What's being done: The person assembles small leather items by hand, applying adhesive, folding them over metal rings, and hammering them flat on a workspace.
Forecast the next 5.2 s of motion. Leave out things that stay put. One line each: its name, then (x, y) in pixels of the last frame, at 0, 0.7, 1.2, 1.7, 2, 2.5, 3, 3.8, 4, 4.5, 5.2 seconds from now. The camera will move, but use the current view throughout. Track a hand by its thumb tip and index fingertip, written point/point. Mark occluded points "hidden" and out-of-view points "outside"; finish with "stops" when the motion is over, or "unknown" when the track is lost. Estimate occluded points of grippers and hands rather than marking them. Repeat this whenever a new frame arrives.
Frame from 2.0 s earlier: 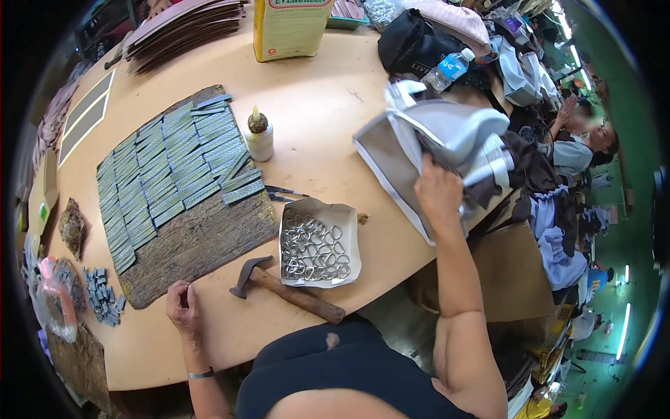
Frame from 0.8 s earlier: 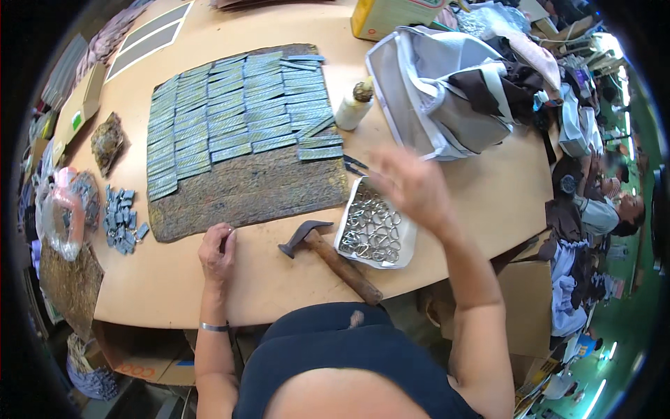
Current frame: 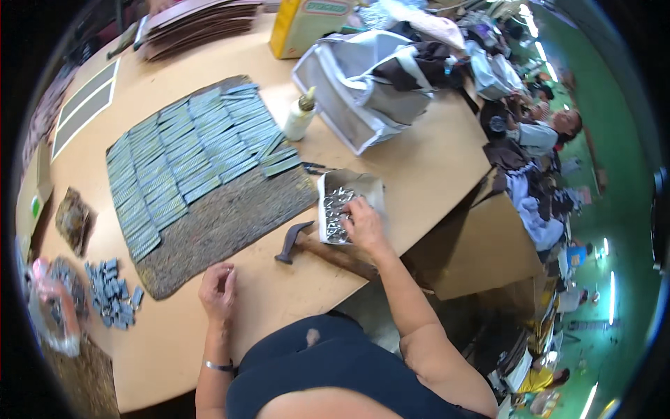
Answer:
blue patterned leather strip: (282, 167) (282, 167) (282, 167) (279, 167) (280, 176) (263, 206) (246, 250) (253, 263) (252, 264) (255, 265) (257, 259)
silver metal D-ring: (229, 262) (238, 251) (243, 267) (255, 279) (256, 277) (236, 256) (245, 256) (248, 258) (252, 261) (253, 262) (242, 261)
left hand: (232, 273)/(229, 274) (232, 249)/(239, 247) (239, 265)/(243, 265) (254, 281)/(255, 280) (254, 280)/(255, 279) (228, 255)/(234, 244) (242, 261)/(240, 246) (241, 256)/(249, 255) (243, 258)/(247, 259) (244, 263)/(250, 262) (247, 262)/(237, 263)
right hand: (345, 221)/(348, 212) (352, 217)/(352, 213) (338, 203)/(336, 196) (290, 177)/(289, 169) (289, 182)/(283, 168) (269, 218)/(263, 207) (261, 254)/(251, 242) (258, 258)/(250, 243) (257, 260)/(249, 246) (258, 262)/(254, 250) (273, 259)/(265, 245)

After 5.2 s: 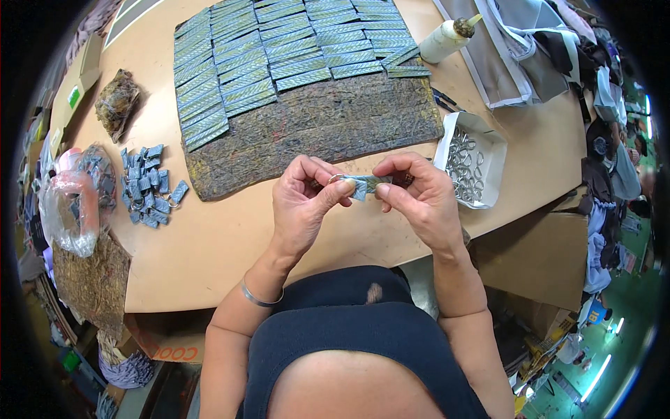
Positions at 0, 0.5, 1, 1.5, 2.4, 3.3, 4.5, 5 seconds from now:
wooden-handled hammer: (456, 225) (456, 225) (456, 225) (456, 225) (456, 225) (456, 225) (456, 225) (425, 210)
blue patterned leather strip: (365, 185) (367, 185) (377, 184) (375, 177) (373, 186) (369, 184) (356, 189) (351, 188)
left hand: (346, 184)/(329, 181) (350, 183)/(330, 181) (355, 181)/(345, 173) (353, 184)/(353, 172) (363, 190)/(356, 181) (360, 193)/(356, 185) (346, 197)/(343, 188) (338, 201)/(340, 190)
right hand: (380, 189)/(376, 169) (381, 188)/(378, 170) (370, 190)/(379, 149) (391, 176)/(382, 162) (388, 191)/(370, 180) (375, 181)/(368, 184) (391, 185)/(403, 174) (409, 198)/(414, 179)

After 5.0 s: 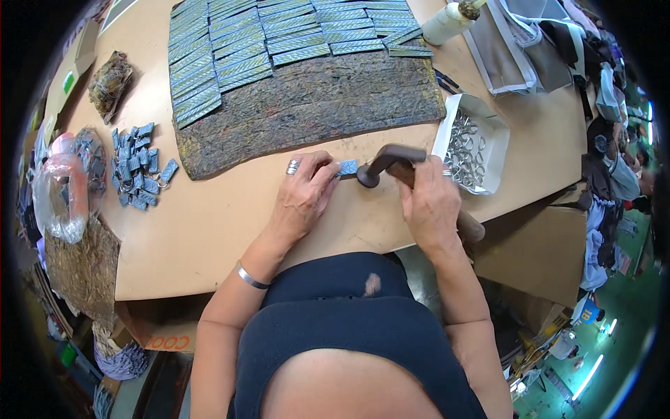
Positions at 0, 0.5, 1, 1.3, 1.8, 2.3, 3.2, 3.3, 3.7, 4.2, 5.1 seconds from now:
wooden-handled hammer: (427, 191) (412, 191) (403, 200) (398, 193) (398, 189) (403, 186) (394, 195) stops
blue patterned leather strip: (348, 168) (345, 168) (338, 169) (336, 168) (337, 167) (154, 154) hidden hidden hidden hidden hidden
blue patterned leather strip: (403, 37) (403, 37) (403, 37) (403, 37) (403, 37) (403, 37) (403, 37) (403, 37) (403, 37) (396, 44) (404, 53)
left hand: (334, 182)/(336, 170) (333, 181)/(330, 169) (334, 182)/(328, 171) (335, 181)/(327, 169) (335, 181)/(328, 172) (156, 166)/(146, 156) (152, 174)/(139, 158) stops
right hand: (408, 180)/(414, 160) (396, 180)/(391, 146) (385, 191)/(368, 157) (381, 185)/(362, 150) (390, 184)/(385, 160) (391, 182)/(398, 173) (425, 62)/(424, 46) (414, 68)/(412, 52) (411, 58)/(408, 48) (402, 50)/(400, 49) (403, 82)/(404, 70)

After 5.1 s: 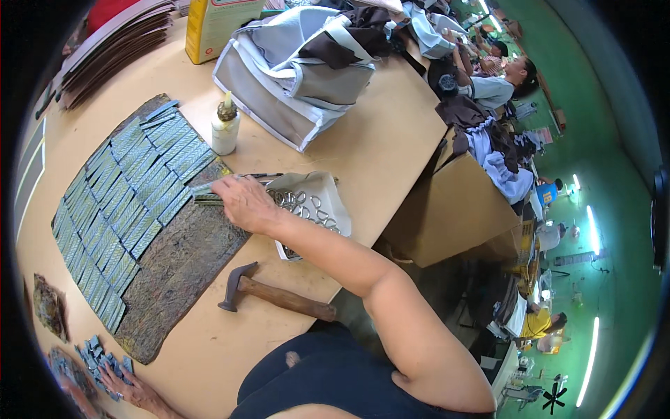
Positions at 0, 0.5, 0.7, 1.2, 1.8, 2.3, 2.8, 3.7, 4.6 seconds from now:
blue patterned leather strip: (208, 199) (219, 201) (225, 209) (224, 218) (255, 202) (227, 205) (180, 261) (197, 272) (201, 274)
blue patterned leather strip: (205, 189) (206, 193) (208, 190) (216, 191) (243, 222) stops
left hand: (116, 367)/(101, 361) (115, 366)/(100, 361) (115, 367)/(101, 362) (116, 366)/(101, 360) (118, 369)/(103, 363) (118, 370)/(104, 364) (175, 297)/(165, 273) (206, 278)/(200, 265) (183, 287)/(178, 276)
right hand: (226, 203)/(220, 193) (231, 204)/(212, 190) (236, 207)/(212, 195) (238, 212)/(218, 208) (262, 216)/(251, 202) (235, 219)/(232, 212) (188, 275)/(177, 263) (219, 283)/(201, 256) (245, 207)/(239, 193)

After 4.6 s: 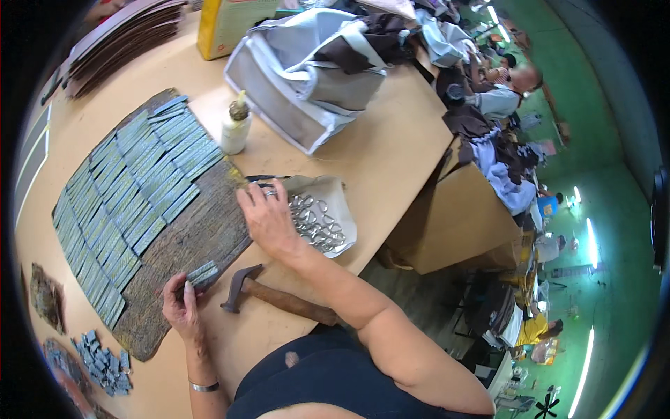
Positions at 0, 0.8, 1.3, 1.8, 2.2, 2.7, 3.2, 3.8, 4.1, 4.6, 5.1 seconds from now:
blue patterned leather strip: (202, 274) (202, 275) (202, 274) (202, 275) (203, 275) (202, 276) (203, 276) (202, 273) (198, 271) (199, 287) (206, 298)
silver metal D-ring: hidden hidden hidden hidden hidden hidden hidden (313, 213) (275, 242) (205, 298) (206, 299)
left hand: (183, 286)/(178, 275) (187, 285)/(182, 274) (186, 285)/(181, 274) (186, 286)/(181, 275) (188, 285)/(184, 276) (187, 285)/(183, 276) (187, 287)/(183, 277) (187, 284)/(183, 273) (184, 282)/(179, 273) (192, 300)/(194, 294) (202, 302)/(204, 302)
right hand: (249, 208)/(243, 194) (407, 140)/(421, 118) (241, 217)/(242, 189) (258, 214)/(248, 203) (260, 211)/(243, 203) (242, 181)/(238, 174) (300, 207)/(295, 189) (317, 210)/(318, 207) (260, 260)/(254, 251) (211, 295)/(202, 285) (216, 291)/(197, 276)

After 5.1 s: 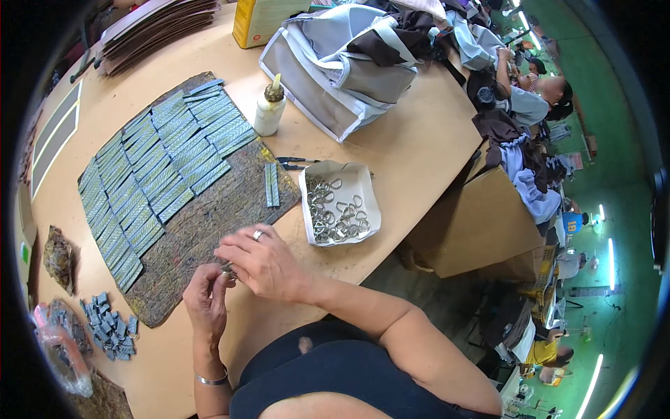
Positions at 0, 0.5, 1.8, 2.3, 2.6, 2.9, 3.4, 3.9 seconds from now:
blue patterned leather strip: (227, 269) (249, 236) (240, 265) (242, 267) (246, 267) (234, 272) (213, 289) (210, 286)
silver metal D-ring: (226, 271) (229, 259) (235, 267) (238, 268) (243, 265) (229, 272) (206, 282) (201, 281)
left hand: (222, 274)/(224, 274) (216, 260)/(223, 260) (224, 260)/(230, 258) (233, 264)/(233, 265) (235, 260)/(238, 264) (224, 267)/(227, 270) (208, 285)/(203, 283) (202, 282)/(195, 284)
right hand: (238, 263)/(221, 246) (257, 243)/(247, 232) (243, 273)/(236, 255) (245, 276)/(241, 259) (246, 274)/(244, 258) (231, 274)/(230, 263) (216, 281)/(214, 273) (215, 279)/(210, 274)

